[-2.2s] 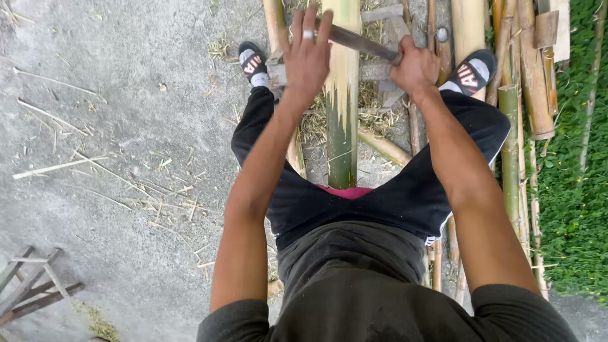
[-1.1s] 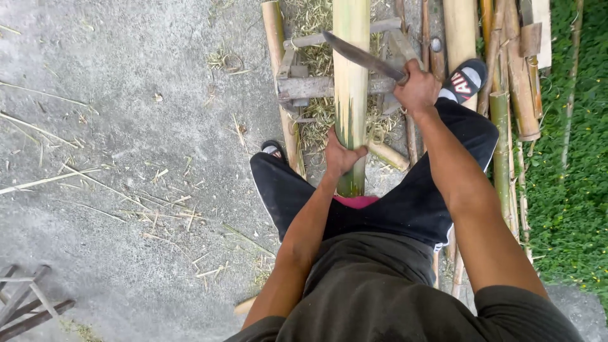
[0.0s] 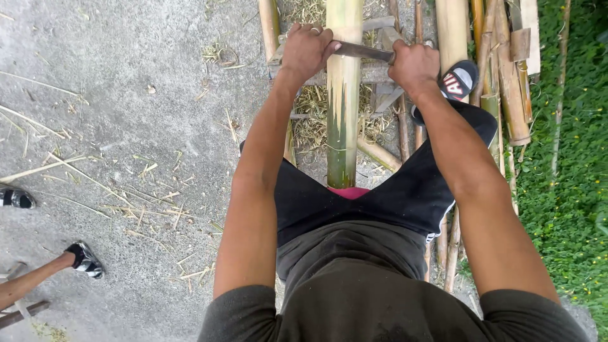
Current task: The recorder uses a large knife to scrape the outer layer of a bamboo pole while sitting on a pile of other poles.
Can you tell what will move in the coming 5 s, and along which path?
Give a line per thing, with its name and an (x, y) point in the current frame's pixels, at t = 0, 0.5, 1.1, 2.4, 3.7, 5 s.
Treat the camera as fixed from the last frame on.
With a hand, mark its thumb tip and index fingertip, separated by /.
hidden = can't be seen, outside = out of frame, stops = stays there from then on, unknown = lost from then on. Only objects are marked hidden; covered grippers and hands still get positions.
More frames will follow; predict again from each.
large machete knife: (363, 51) (361, 73) (356, 123) (355, 88) (355, 74) (353, 76)
left hand: (341, 44)/(323, 46) (336, 68)/(320, 70) (330, 123)/(318, 122) (325, 87)/(321, 84) (329, 78)/(317, 73) (328, 80)/(318, 80)
right hand: (395, 66)/(397, 54) (394, 87)/(396, 75) (390, 128)/(391, 119) (392, 98)/(390, 88) (389, 88)/(392, 74) (393, 78)/(390, 68)

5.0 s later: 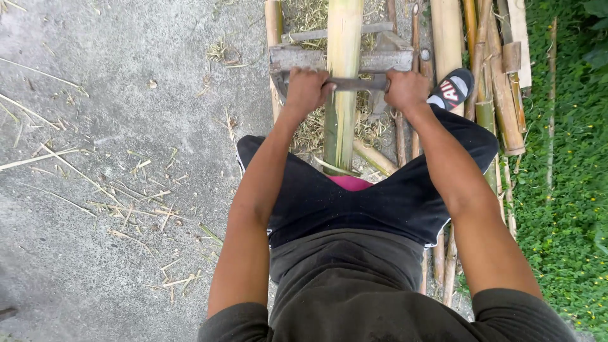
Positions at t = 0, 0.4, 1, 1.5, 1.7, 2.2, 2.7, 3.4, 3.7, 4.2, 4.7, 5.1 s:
large machete knife: (357, 85) (362, 43) (356, 84) (356, 128) (355, 140) (355, 165) (359, 56) (361, 77) (363, 106) (360, 161) (356, 158) (360, 47)
left hand: (335, 86)/(325, 86) (341, 39)/(330, 36) (335, 81)/(324, 77) (334, 128)/(325, 124) (334, 143)/(324, 137) (331, 173)/(326, 169) (335, 60)/(324, 55) (337, 74)/(324, 66) (338, 106)/(325, 98) (335, 162)/(325, 155) (331, 163)/(325, 153) (337, 49)/(325, 38)
right hand: (393, 90)/(391, 81) (395, 53)/(397, 45) (386, 94)/(388, 86) (386, 136)/(388, 127) (385, 145)/(387, 140) (389, 168)/(384, 159) (397, 72)/(399, 60) (399, 94)/(405, 81) (404, 119)/(408, 110) (397, 172)/(399, 164) (394, 163)/(392, 154) (406, 64)/(406, 56)

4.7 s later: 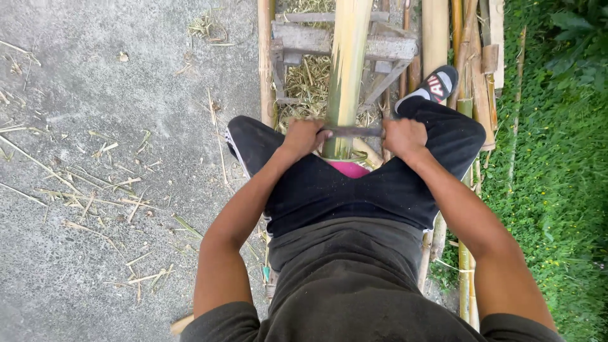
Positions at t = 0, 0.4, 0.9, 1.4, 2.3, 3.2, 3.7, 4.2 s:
large machete knife: (353, 131) (363, 23) (362, 34) (360, 74) (349, 161) (360, 40) (353, 87) (347, 128)
left hand: (331, 135)/(324, 126) (341, 24)/(329, 11) (336, 33)/(325, 29) (331, 72)/(324, 67) (324, 161)/(319, 155) (333, 31)/(329, 26) (330, 83)/(322, 77) (324, 129)/(317, 124)
right hand: (389, 136)/(387, 129) (406, 42)/(406, 35) (405, 44)/(406, 37) (401, 82)/(402, 77) (387, 160)/(385, 157) (395, 54)/(394, 46) (384, 99)/(388, 92) (377, 141)/(380, 134)

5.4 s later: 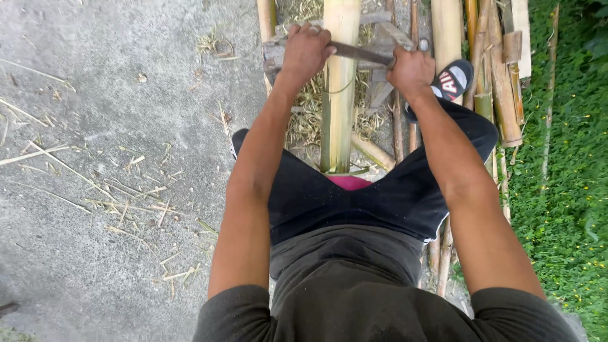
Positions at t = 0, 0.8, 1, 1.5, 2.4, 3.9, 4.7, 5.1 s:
large machete knife: (360, 54) (358, 119) (357, 132) (353, 180) (494, 99) (461, 82) (473, 71) (473, 66)
partly scraped green bamboo pole: (340, 68) (340, 68) (340, 68) (340, 68) (340, 68) (370, 34) (376, 35) (378, 33)
left hand: (336, 49)/(325, 46) (332, 123)/(324, 116) (332, 135)/(323, 129) (328, 184)/(321, 178) (369, 145)/(373, 142) (384, 123)/(343, 99) (385, 122)/(346, 90) (390, 114)/(347, 85)
right hand: (394, 67)/(396, 60) (391, 129)/(395, 121) (391, 137)/(394, 133) (391, 187)/(388, 181) (507, 140)/(516, 129) (483, 115)/(491, 106) (494, 108)/(499, 102) (492, 108)/(499, 99)

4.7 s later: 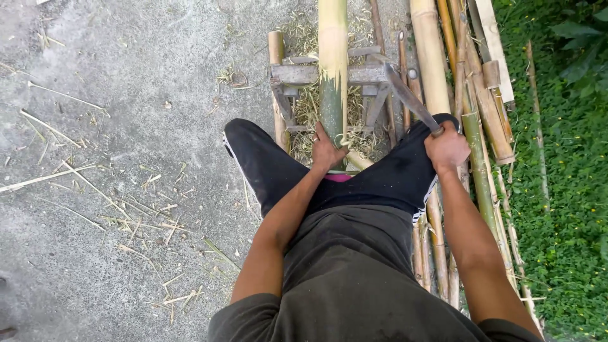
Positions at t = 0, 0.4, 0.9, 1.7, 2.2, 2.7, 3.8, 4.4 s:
large machete knife: (414, 104) (415, 100) (419, 91) (357, 63) (357, 46) (351, 80) (356, 147) (347, 142)
left hand: (348, 147)/(314, 122) (350, 138)/(313, 116) (357, 139)/(324, 114) (329, 65)/(327, 57) (334, 40)/(328, 37) (329, 73)/(321, 69) (331, 142)/(326, 137) (329, 138)/(323, 138)
right hand: (436, 132)/(440, 127) (435, 132)/(440, 125) (439, 121)/(444, 113) (388, 74)/(385, 66) (385, 62)/(386, 53) (377, 91)/(380, 83) (383, 156)/(387, 148) (373, 152)/(369, 146)

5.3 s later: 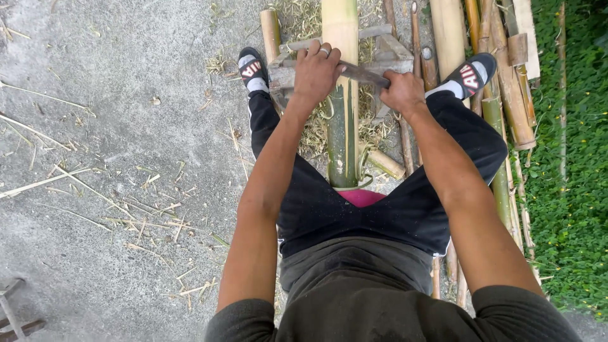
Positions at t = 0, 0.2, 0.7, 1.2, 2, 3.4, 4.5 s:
large machete knife: (361, 74) (360, 87) (359, 124) (359, 135) (361, 168) (359, 152) (369, 74)
left hand: (344, 68)/(334, 59) (342, 82)/(334, 75) (340, 124)/(331, 119) (339, 135)/(330, 130) (340, 172)/(334, 168) (338, 157)/(331, 153) (349, 60)/(348, 52)
right hand: (385, 90)/(384, 86) (386, 97)/(384, 93) (384, 128)/(383, 123) (384, 136)/(383, 132) (385, 172)/(384, 167) (384, 157)/(388, 151) (384, 92)/(385, 84)

